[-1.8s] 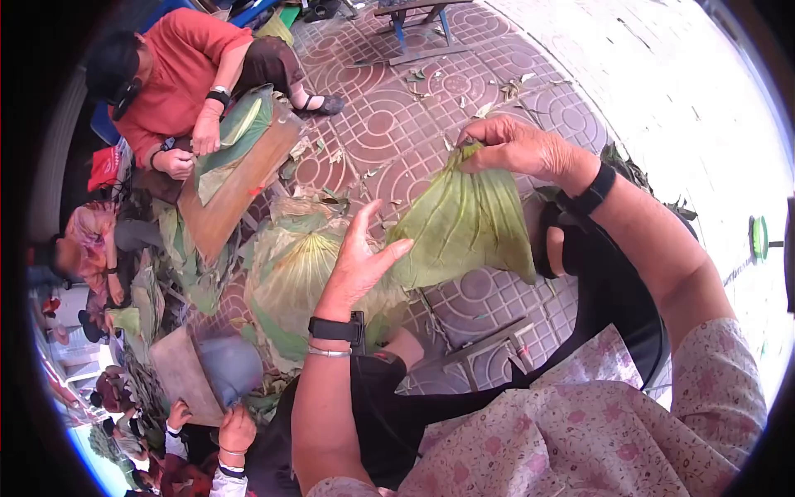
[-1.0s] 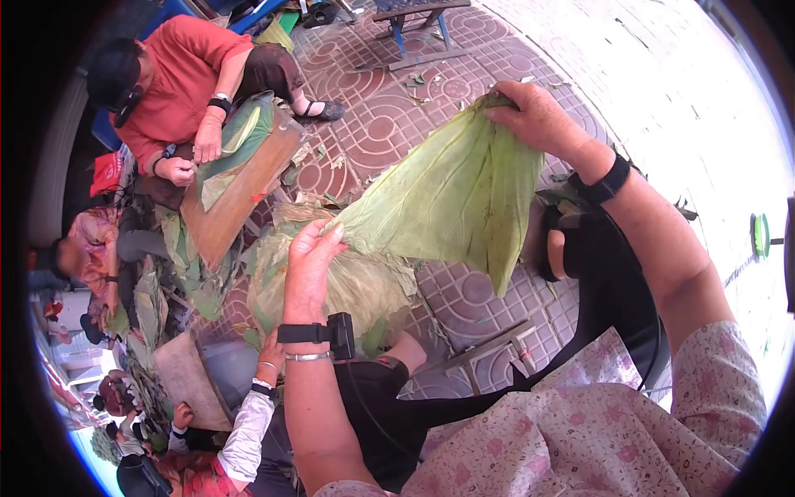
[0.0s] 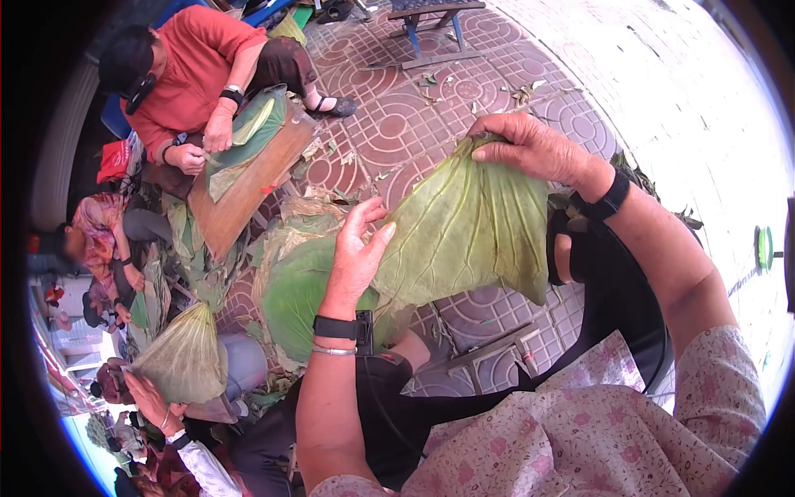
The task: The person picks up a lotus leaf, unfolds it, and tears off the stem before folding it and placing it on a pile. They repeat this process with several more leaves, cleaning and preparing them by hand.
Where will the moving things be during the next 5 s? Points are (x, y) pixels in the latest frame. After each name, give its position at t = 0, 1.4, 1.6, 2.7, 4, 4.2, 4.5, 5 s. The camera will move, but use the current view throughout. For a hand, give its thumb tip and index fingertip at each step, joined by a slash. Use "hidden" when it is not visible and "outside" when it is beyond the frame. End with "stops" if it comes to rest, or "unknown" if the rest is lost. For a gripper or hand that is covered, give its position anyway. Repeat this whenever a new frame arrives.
pale green lotus leaf: (466, 230) (395, 243) (401, 238) (417, 212) (438, 183) (418, 191) stops
left hand: (392, 225)/(381, 199) (281, 215)/(284, 210) (295, 214)/(296, 208) (461, 293)/(459, 278) (462, 310)/(460, 291) (454, 311)/(457, 298) (425, 289)/(424, 277) (375, 279)/(368, 263)
right hand: (477, 154)/(468, 142) (474, 204)/(472, 208) (490, 193)/(493, 187) (475, 195)/(476, 191) (497, 193)/(500, 178) (466, 223)/(462, 212) (378, 287)/(364, 272) (338, 295)/(312, 288)

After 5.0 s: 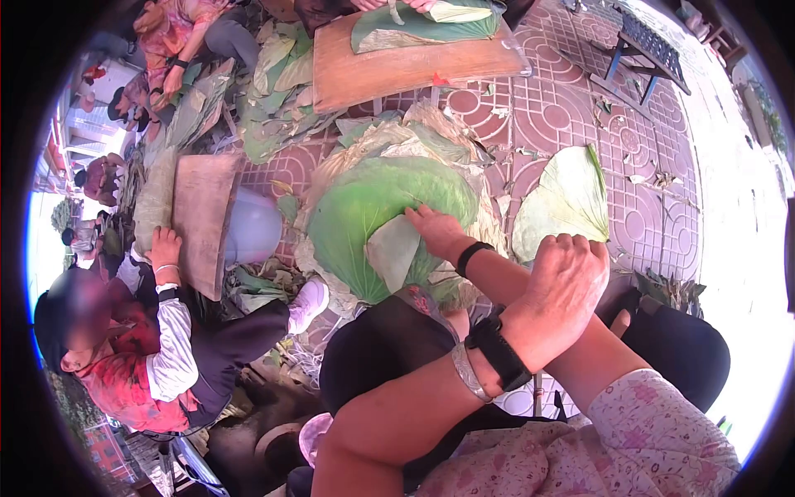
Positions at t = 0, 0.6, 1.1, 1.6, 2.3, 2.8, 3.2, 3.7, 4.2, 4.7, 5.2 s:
green lotus leaf with pale underside: (388, 230) (393, 229) (578, 211) (541, 222) (583, 240) (571, 238) (563, 237) (565, 232) (567, 235) (605, 182) (566, 209)
left hand: (580, 275)/(583, 254) (570, 245)/(567, 214) (603, 233)/(588, 183) (625, 191)/(622, 190) (648, 209)/(619, 154) (626, 187)/(623, 177) (629, 192)/(621, 182) (635, 231)/(629, 230) (640, 238)/(635, 232) (606, 227)/(601, 221) (630, 222)/(628, 221)
right hand: (433, 235)/(409, 209) (433, 227)/(425, 219) (639, 208)/(636, 200) (628, 265)/(639, 187) (654, 223)/(638, 225) (657, 231)/(645, 231) (650, 239)/(639, 234) (649, 229)/(640, 223) (643, 238)/(632, 231) (709, 179)/(702, 178) (673, 239)/(696, 183)

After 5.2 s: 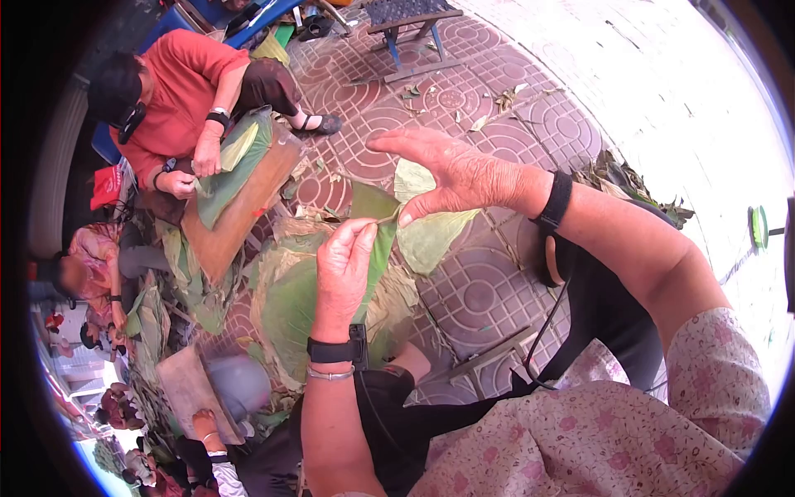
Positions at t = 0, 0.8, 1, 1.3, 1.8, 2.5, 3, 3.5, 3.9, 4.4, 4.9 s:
green lotus leaf with pale underside: (376, 236) (391, 287) (391, 259) (380, 186) (393, 290) (387, 185) (380, 280) (407, 262) (394, 266) (399, 261) (405, 274)
left hand: (371, 231)/(376, 227) (387, 235)/(390, 240) (398, 245)/(396, 243) (357, 254)/(358, 241) (387, 251)/(387, 236) (365, 247)/(370, 238) (349, 229)/(359, 216) (361, 237)/(316, 194) (357, 228)/(366, 226) (370, 228)/(372, 225) (343, 221)/(354, 221)
right hand: (403, 212)/(380, 150) (417, 245)/(395, 232) (406, 211)/(399, 203) (422, 129)/(421, 130) (406, 248)/(376, 211) (420, 120)/(419, 130) (394, 250)/(381, 195) (395, 222)/(394, 237) (397, 247)/(409, 257) (408, 255)/(407, 254) (409, 262)/(408, 260)

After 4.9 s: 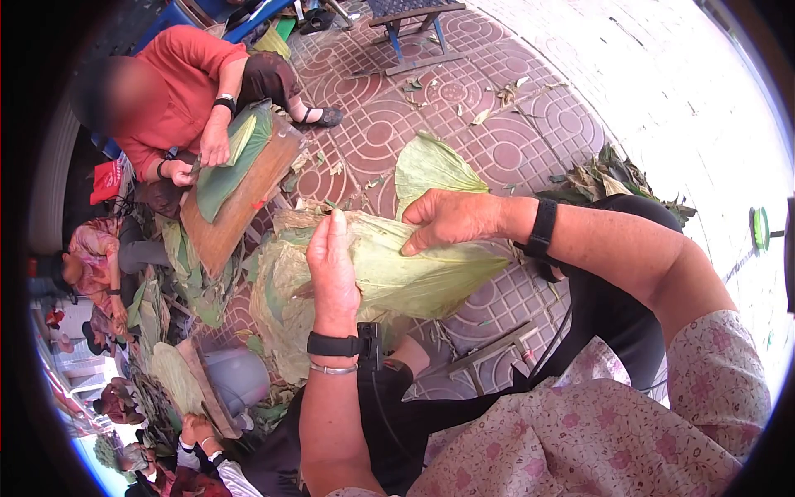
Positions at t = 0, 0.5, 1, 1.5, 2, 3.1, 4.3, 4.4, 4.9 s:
green lotus leaf with pale underside: (404, 267) (386, 268) (387, 243) (379, 222) (445, 247) (419, 232) (393, 229) stops
left hand: (341, 214)/(353, 213) (329, 215)/(337, 211) (273, 220)/(285, 215) (301, 225)/(311, 218) (392, 227)/(382, 203) (326, 246)/(332, 244) (260, 224)/(269, 221) stops
right hand: (408, 255)/(407, 253) (424, 258)/(415, 252) (440, 209)/(439, 205) (445, 166)/(444, 169) (427, 222)/(420, 219) (440, 164)/(435, 165) (440, 132)/(434, 136) stops

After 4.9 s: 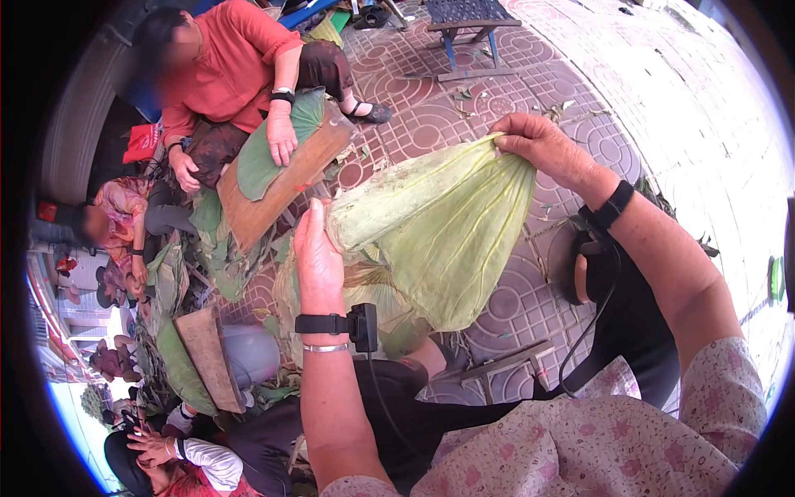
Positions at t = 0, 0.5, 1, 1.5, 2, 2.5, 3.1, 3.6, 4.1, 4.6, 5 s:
green lotus leaf with pale underside: (445, 226) (475, 261) (452, 278) (464, 311) (476, 267) (450, 246) (462, 201) (467, 205) (474, 204) (473, 204) (477, 198)
left hand: (313, 203)/(325, 200) (433, 231)/(419, 208) (442, 234)/(445, 231) (458, 257)/(457, 255) (365, 229)/(361, 228) (334, 204)/(332, 197) (470, 285)/(465, 262) (486, 304)/(484, 274) (487, 302)/(487, 275) (488, 301)/(487, 267) (485, 303)/(484, 267)
right hand: (498, 141)/(491, 142) (479, 191)/(474, 187) (481, 245)/(459, 215) (480, 243)/(473, 240) (496, 180)/(495, 177) (504, 182)/(501, 182) (520, 174)/(521, 174) (517, 191)/(518, 191) (512, 198)/(518, 182) (499, 183)/(506, 174) (514, 172)/(516, 175)

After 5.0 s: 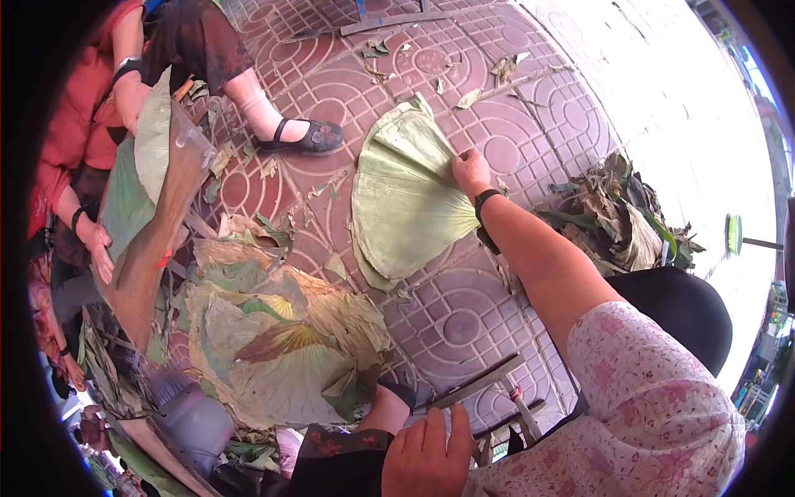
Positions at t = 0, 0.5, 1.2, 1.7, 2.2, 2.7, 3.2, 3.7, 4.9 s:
green lotus leaf with pale underside: (407, 196) (414, 188) (407, 220) (404, 218) (409, 217) (409, 215) (411, 202) (406, 228) (322, 393)
brown-patched lotus leaf: (281, 348) (281, 348) (281, 348) (281, 348) (281, 348) (281, 348) (281, 348) (281, 348) (278, 369)
left hand: (468, 444)/(462, 405) (466, 440)/(464, 406) (457, 447)/(462, 416) (458, 445)/(460, 415) (463, 445)/(463, 417) (460, 440)/(455, 415) (454, 433)/(453, 407) (454, 446)/(450, 414) (407, 484)/(394, 461)
right hand: (458, 157)/(460, 158) (471, 159)/(479, 143) (392, 276)/(392, 269) (386, 273)/(387, 267) (392, 282)/(387, 266) (456, 217)/(456, 180) (462, 188)/(468, 174) (467, 205)/(463, 197) (309, 355)/(310, 338)

